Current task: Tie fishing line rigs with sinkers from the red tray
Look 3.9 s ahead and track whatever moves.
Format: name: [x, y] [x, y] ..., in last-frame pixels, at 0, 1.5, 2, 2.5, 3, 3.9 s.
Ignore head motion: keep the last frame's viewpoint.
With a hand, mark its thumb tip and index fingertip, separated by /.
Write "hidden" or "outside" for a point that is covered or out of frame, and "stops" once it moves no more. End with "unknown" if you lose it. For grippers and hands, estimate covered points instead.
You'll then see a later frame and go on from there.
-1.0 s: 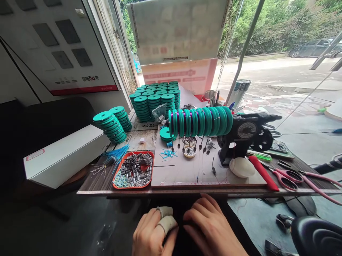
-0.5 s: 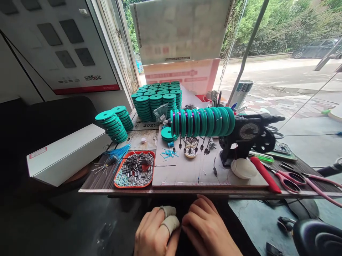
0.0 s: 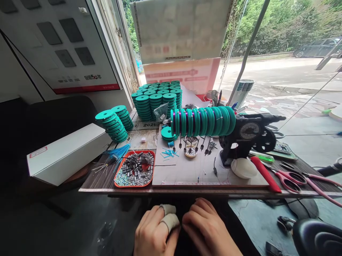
small blue tube: hidden hidden [176, 227] [168, 224] [167, 213] [170, 217]
left hand: [179, 222]/[177, 225] [175, 232]/[177, 240] [174, 239]/[173, 230] [164, 221]/[161, 236] [145, 179]/[148, 182] [159, 203]/[152, 195]
right hand: [187, 220]/[186, 228] [182, 226]/[186, 238] [186, 225]/[188, 233] [173, 217]/[176, 228] [171, 211]/[172, 221] [176, 217]/[175, 224]

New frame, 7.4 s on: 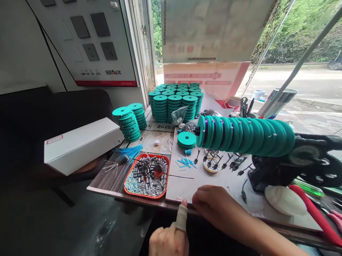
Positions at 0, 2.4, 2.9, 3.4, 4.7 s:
right hand: [196, 200]/[196, 212] [234, 232]/[235, 240] [228, 223]/[225, 221] [227, 221]/[234, 233] [225, 227]/[231, 235]

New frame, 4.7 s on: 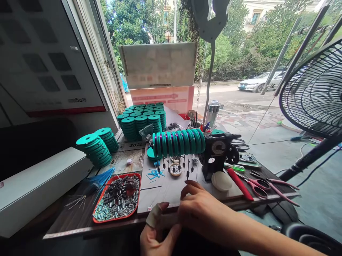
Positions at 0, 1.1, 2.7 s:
left hand: [182, 222]/[166, 205] [194, 230]/[184, 247] [191, 241]/[190, 241]
right hand: [179, 220]/[184, 226] [189, 227]/[193, 236] [191, 241]/[194, 247]

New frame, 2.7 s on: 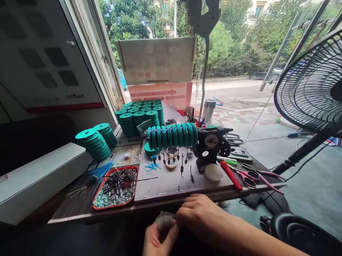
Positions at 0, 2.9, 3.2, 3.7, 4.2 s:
small dark sinker: hidden [170, 223] [155, 221] hidden hidden
thin pink fishing line: hidden hidden hidden [178, 185] [184, 181]
left hand: [180, 222]/[180, 224] [172, 222]/[170, 224] [155, 220]/[155, 219] [161, 213]/[163, 218] [159, 221]/[165, 220]
right hand: [181, 223]/[184, 228] [189, 244]/[182, 238] [170, 212]/[168, 206] [161, 200]/[164, 210] [161, 217]/[160, 219]

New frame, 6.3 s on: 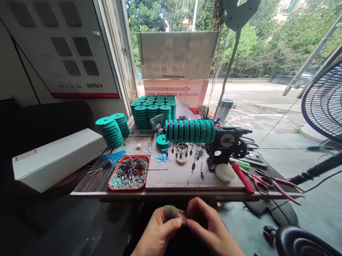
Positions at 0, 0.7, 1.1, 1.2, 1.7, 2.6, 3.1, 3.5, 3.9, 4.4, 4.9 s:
left hand: [185, 218]/[183, 220] [185, 220]/[183, 219] [186, 221]/[185, 224] [185, 221]/[183, 224] [178, 212]/[179, 219] [172, 207]/[181, 200] [181, 206]/[183, 214] [187, 217]/[185, 221] [190, 217]/[186, 221] [196, 214]/[187, 216] [184, 213]/[184, 217]
right hand: [185, 216]/[189, 219] [181, 232]/[177, 231] [190, 226]/[190, 232] [190, 226]/[191, 233] [168, 218]/[171, 219] [173, 188]/[174, 193] [179, 192]/[177, 194] [186, 230]/[184, 220] [187, 219]/[189, 226] [189, 225]/[195, 231] [175, 205]/[178, 206]

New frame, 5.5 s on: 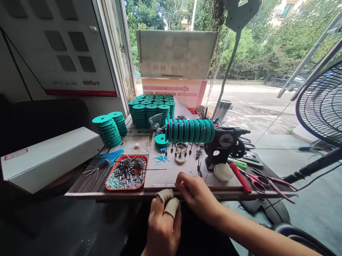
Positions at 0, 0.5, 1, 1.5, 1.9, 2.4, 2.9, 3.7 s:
small dark sinker: hidden hidden [186, 222] [183, 220] [182, 219] stops
left hand: [175, 204]/[179, 198] [179, 208]/[185, 208] [190, 224]/[184, 224] [186, 221]/[187, 226] [170, 213]/[176, 210] [181, 220]/[177, 219] [172, 220]/[178, 215] [183, 220]/[178, 222]
right hand: [177, 184]/[178, 191] [174, 189]/[172, 191] [194, 242]/[184, 235] [184, 255]/outside [153, 187]/[155, 194] [187, 235]/[181, 232] [163, 213]/[169, 218] [186, 234]/[182, 235]

